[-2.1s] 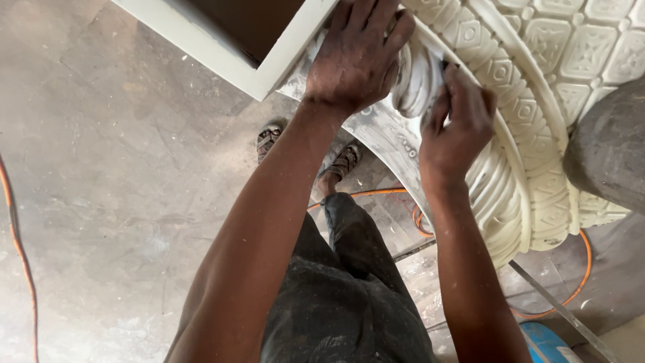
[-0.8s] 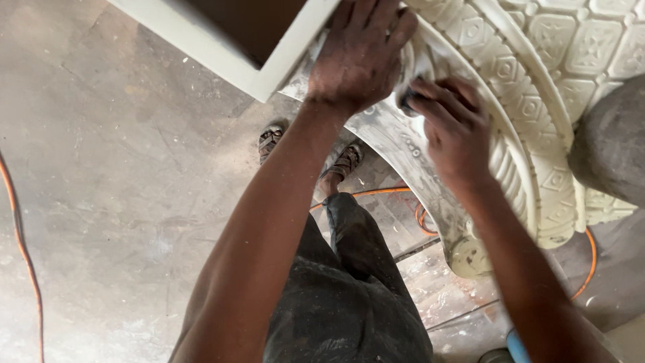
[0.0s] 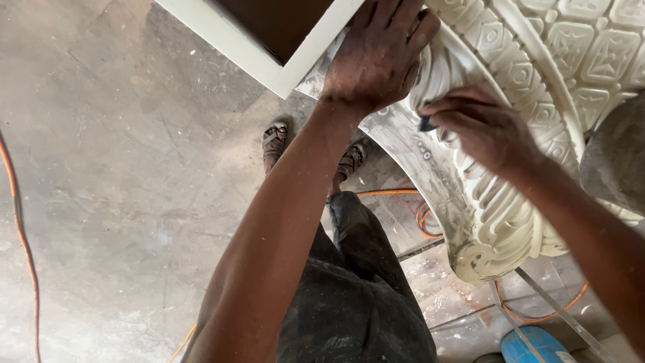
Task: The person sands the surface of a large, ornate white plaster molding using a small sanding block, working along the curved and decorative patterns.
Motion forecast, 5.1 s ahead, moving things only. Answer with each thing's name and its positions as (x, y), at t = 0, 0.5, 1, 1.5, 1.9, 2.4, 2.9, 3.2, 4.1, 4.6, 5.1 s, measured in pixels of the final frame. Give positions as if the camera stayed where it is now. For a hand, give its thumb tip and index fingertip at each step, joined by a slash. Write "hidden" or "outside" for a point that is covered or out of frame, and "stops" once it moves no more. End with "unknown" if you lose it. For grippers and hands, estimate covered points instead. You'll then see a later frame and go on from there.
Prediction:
small dark sanding pad: (426, 124) (421, 119) (435, 106) (461, 73) (423, 114) (423, 85) (422, 54) (426, 116) (420, 25) (409, 22) hidden
left hand: (413, 57)/(429, 15) (414, 62)/(428, 17) (416, 59)/(431, 10) (409, 57)/(425, 13) (415, 58)/(429, 13) (415, 58)/(428, 11) (408, 46)/outside (410, 45)/outside (416, 34)/(409, 27) (408, 32)/(409, 25) (405, 45)/(417, 43)
right hand: (442, 114)/(435, 113) (441, 110)/(430, 106) (444, 112)/(441, 103) (469, 102)/(452, 86) (450, 110)/(428, 97) (460, 107)/(439, 86) (425, 75)/(430, 35) (441, 125)/(447, 95) (546, 18)/outside (533, 21)/outside (534, 23)/outside

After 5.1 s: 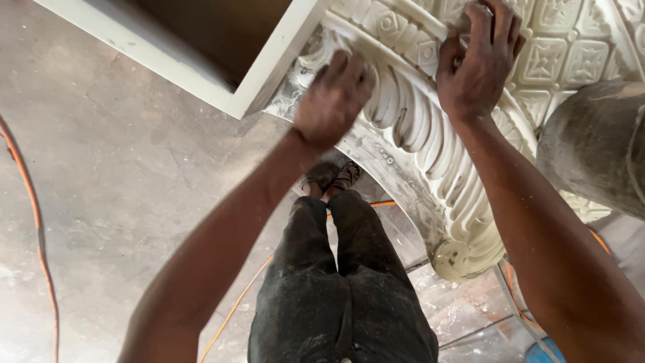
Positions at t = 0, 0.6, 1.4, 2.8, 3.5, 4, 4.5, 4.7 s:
small dark sanding pad: hidden hidden hidden hidden (348, 48) (342, 85) (347, 80) (349, 78)
left hand: (355, 69)/(365, 67) (362, 97)/(360, 95) (359, 102)/(366, 93) (363, 83)/(362, 70) (361, 63)/(353, 53) (340, 94)/(341, 87) (350, 78)/(347, 70) (346, 89)/(346, 80)
right hand: (462, 42)/(467, 12) (462, 44)/(474, 14) (461, 43)/(467, 27) (460, 39)/(462, 23) stops

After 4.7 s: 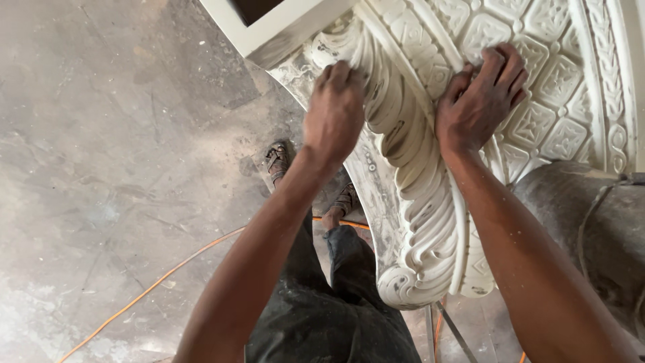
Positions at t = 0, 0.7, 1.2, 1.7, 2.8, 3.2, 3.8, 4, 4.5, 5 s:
small dark sanding pad: (363, 75) (350, 65) hidden hidden hidden (354, 114) (355, 125) (373, 156) (435, 223) (503, 295)
left hand: (356, 85)/(359, 76) (343, 77)/(347, 74) (348, 46)/(349, 40) (335, 34)/(327, 29) (311, 57)/(306, 44) (345, 113)/(347, 105) (377, 142)/(367, 122) (386, 173)/(384, 156) (398, 268)/(403, 257) (486, 301)/(488, 300)
right hand: (472, 81)/(480, 61) (475, 80)/(481, 60) (474, 78)/(482, 59) (475, 81)/(482, 59) (474, 82)/(480, 63) (476, 79)/(480, 63) (477, 81)/(481, 66) (477, 77)/(491, 55) (451, 189)/(473, 165) (531, 314)/(504, 281)

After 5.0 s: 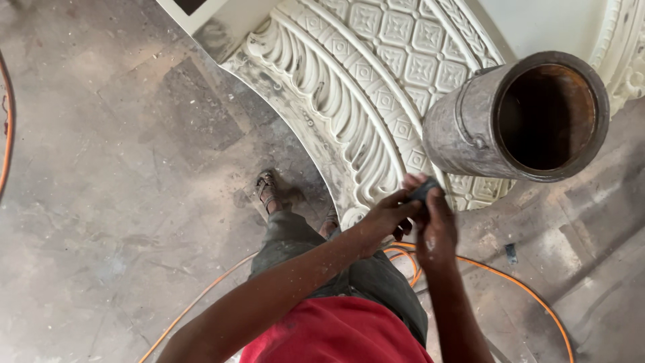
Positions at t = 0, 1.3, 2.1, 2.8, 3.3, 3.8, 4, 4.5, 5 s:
small dark sanding pad: (423, 191) (516, 129) (528, 143) (425, 173) (367, 191) (324, 182) (309, 179) hidden hidden
left hand: (414, 201)/(419, 205) (331, 165)/(343, 153) (319, 173)/(338, 162) (333, 175)/(351, 167) (356, 187)/(352, 179) (333, 198)/(347, 185) (311, 191)/(316, 177) (348, 243)/(330, 219) (257, 71)/(230, 67)
right hand: (440, 190)/(421, 178) (508, 147)/(522, 140) (511, 162)/(514, 149) (484, 176)/(487, 150) (361, 195)/(368, 184) (342, 199)/(339, 193) (349, 183)/(349, 177) (316, 111)/(308, 106) (295, 98)/(301, 90)

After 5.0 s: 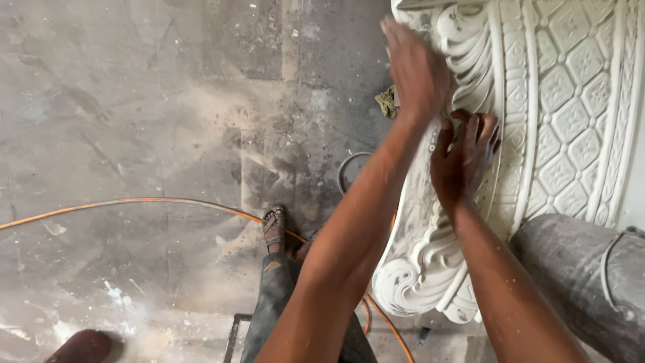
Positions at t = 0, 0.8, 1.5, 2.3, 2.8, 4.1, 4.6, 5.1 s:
small dark sanding pad: hidden hidden (375, 305) (370, 281) (377, 292) (417, 288) (422, 283) (407, 278)
left hand: (422, 56)/(399, 26) (404, 237)/(392, 208) (383, 327)/(369, 303) (378, 301)/(369, 281) (383, 307)/(372, 289) (427, 301)/(428, 284) (421, 299)/(415, 279) (421, 283)/(411, 271)
right hand: (446, 120)/(456, 115) (448, 124)/(456, 116) (435, 103)/(450, 94) (444, 86)/(453, 86) (419, 142)/(430, 127) (406, 210)/(411, 191) (405, 207)/(412, 186) (401, 207)/(411, 182)

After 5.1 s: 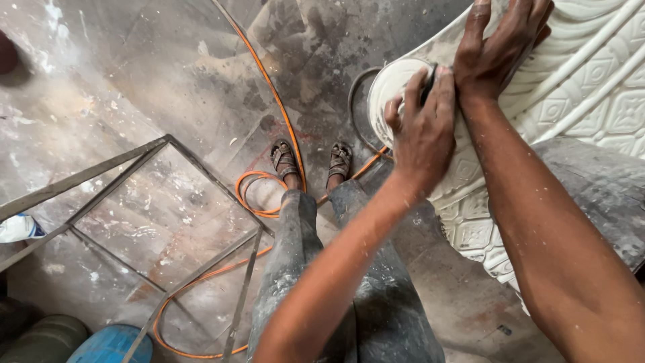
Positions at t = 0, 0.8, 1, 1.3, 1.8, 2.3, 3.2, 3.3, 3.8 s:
small dark sanding pad: (428, 81) (439, 91) (406, 84) (355, 74) hidden hidden hidden hidden (360, 106)
left hand: (436, 102)/(446, 65) (435, 125)/(435, 91) (436, 108)/(435, 66) (347, 91)/(338, 57) (384, 83)/(381, 48) (398, 80)/(413, 29) (392, 66)/(404, 26) (369, 96)/(373, 56) (355, 115)/(358, 77)
right hand: (481, 0)/outside (479, 1)/outside (477, 0)/outside outside (469, 4)/outside (463, 3)/outside (459, 20)/outside (462, 17)/outside (464, 28)/(478, 2)

